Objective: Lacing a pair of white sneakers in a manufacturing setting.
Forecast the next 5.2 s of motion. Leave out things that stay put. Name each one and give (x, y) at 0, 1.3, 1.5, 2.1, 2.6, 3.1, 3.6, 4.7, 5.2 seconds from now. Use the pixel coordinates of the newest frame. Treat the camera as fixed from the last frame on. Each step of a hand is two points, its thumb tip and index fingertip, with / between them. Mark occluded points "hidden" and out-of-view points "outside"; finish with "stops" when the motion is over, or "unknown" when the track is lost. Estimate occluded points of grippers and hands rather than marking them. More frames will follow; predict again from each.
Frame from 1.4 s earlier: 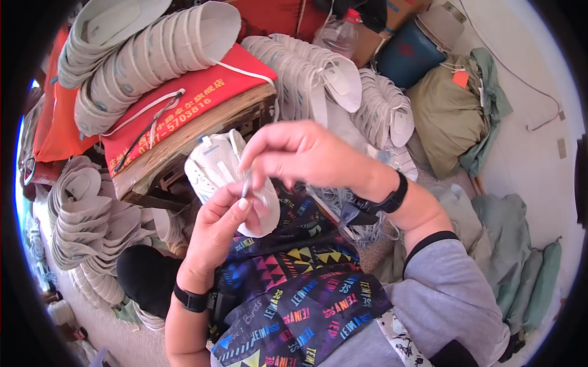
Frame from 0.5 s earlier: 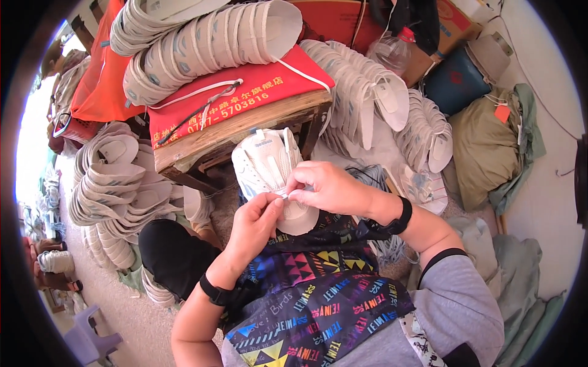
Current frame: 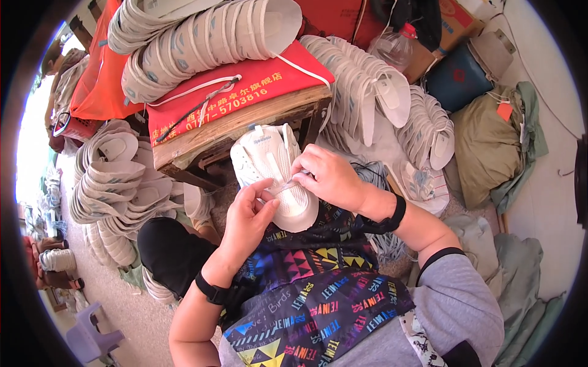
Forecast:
gray-blue shoelace: (285, 186) (278, 180) (276, 177) (288, 176) (279, 179) stops
left hand: (273, 202)/(269, 183) (249, 198)/(250, 189) (137, 234)/(135, 222) (106, 319)/(106, 319) (108, 238)/(110, 222) (259, 191)/(258, 196) (261, 188)/(255, 198) (266, 200)/(256, 186) (264, 197)/(257, 184)
right hand: (297, 178)/(300, 172) (295, 175)/(296, 168) (338, 151)/(336, 147) (446, 154)/(441, 151) (400, 159)/(398, 154) (297, 171)/(300, 174) (298, 171)/(301, 175) (295, 176)/(301, 185) (291, 179)/(296, 179)

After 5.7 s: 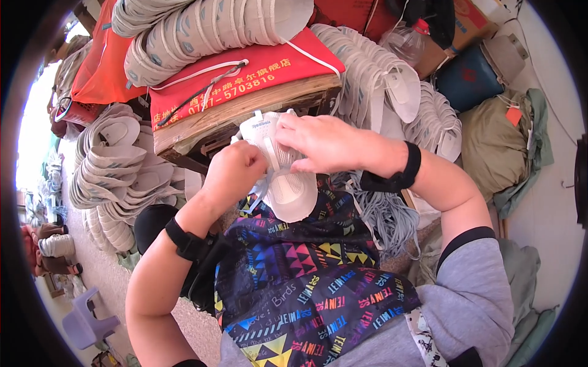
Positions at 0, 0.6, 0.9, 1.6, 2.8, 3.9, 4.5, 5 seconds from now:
gray-blue shoelace: (280, 172) (287, 169) (289, 169) (289, 165) (341, 189) (270, 170) (273, 144) (242, 125)
left hand: (263, 162)/(257, 164) (278, 161)/(283, 125) (272, 159)/(278, 138) (268, 156)/(269, 127) (323, 224)/(328, 238) (222, 164)/(236, 179) (215, 85)/(224, 135) (118, 8)/(150, 44)
right hand: (294, 164)/(287, 143) (307, 173)/(303, 154) (293, 164)/(298, 158) (286, 122)/(284, 129) unknown

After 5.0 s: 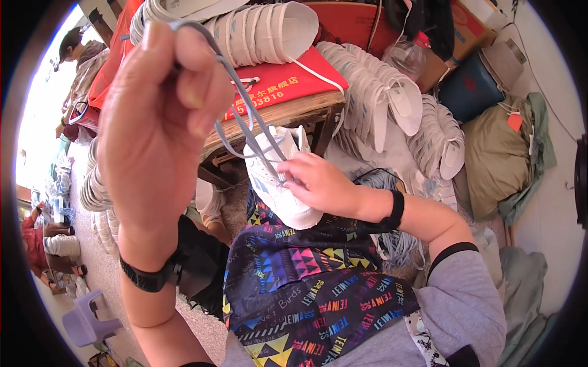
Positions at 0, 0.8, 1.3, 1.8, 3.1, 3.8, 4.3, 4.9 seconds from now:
gray-blue shoelace: (253, 138) (217, 149) (288, 178) stops
left hand: (156, 30)/(188, 65) (98, 73)/(121, 63) (102, 212)/(98, 207) (80, 245)/(80, 238) (266, 190)/(268, 199) (269, 187)/(269, 203) (275, 187)/(271, 204) (270, 190)/(258, 192)
right hand: (288, 189)/(282, 174) (276, 201)/(277, 194) (369, 90)/(373, 97) (495, 121)/(493, 115) (317, 169)/(318, 169) (314, 174)/(312, 170) (308, 168)/(298, 161) (301, 173)/(303, 169)

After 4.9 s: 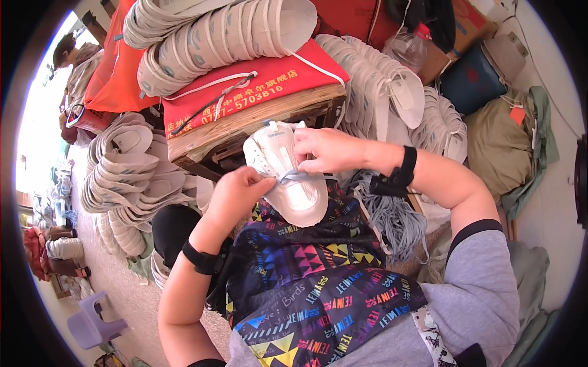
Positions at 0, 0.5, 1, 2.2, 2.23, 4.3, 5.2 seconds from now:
gray-blue shoelace: (291, 176) (289, 179) (288, 177) (294, 176) (292, 176) (376, 235) (283, 173)
left hand: (271, 186)/(259, 189) (269, 190)/(266, 169) (269, 188)/(263, 171) (277, 183)/(275, 175) (277, 181)/(275, 175) (364, 246)/(349, 260) (275, 189)/(270, 190)
right hand: (303, 168)/(305, 164) (270, 145)/(266, 151) (275, 144)/(274, 149) (290, 138)/(285, 139) (289, 138)/(284, 139) unknown

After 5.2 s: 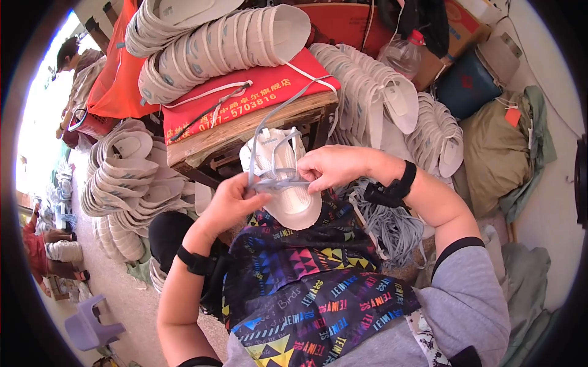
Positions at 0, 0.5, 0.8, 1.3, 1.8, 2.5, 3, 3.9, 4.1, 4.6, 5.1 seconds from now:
gray-blue shoelace: (277, 179) (279, 171) (276, 173) (273, 155) (252, 153) (286, 167) (281, 173) (278, 177) stops
left hand: (269, 194)/(264, 195) (260, 173)/(256, 172) (255, 181)/(253, 173) (209, 81)/(210, 134) (192, 100)/(221, 109) (120, 187)/(121, 188) (99, 215)/(98, 216) (243, 173)/(251, 177) (255, 182)/(261, 194) (259, 178)/(254, 188) (255, 185)/(250, 176)
right hand: (311, 191)/(317, 178) (315, 176)/(319, 165) (325, 182)/(328, 174) (308, 232)/(303, 219) (260, 191)/(253, 179) (348, 94)/(350, 106) (414, 55)/(409, 54) (296, 150)/(295, 152) (298, 162)/(300, 171) (301, 164)/(305, 163) (300, 166)/(304, 167)

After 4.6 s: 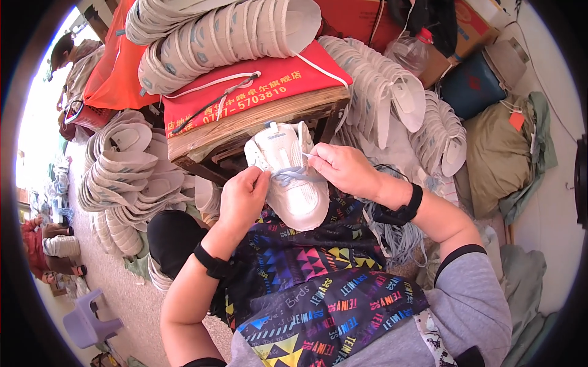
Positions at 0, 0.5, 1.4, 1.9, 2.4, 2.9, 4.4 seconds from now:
gray-blue shoelace: (289, 175) (287, 176) (288, 176) (272, 180) (314, 144) (283, 161) (264, 158)
left hand: (266, 174)/(260, 185) (262, 182)/(257, 173) (269, 178)/(258, 174) (262, 146)/(266, 152) (299, 144)/(317, 150) (231, 96)/(262, 119) (172, 121)/(222, 126)
right hand: (311, 161)/(314, 160) (309, 162)/(313, 164) (302, 165)/(307, 159) (284, 167)/(283, 175) unknown

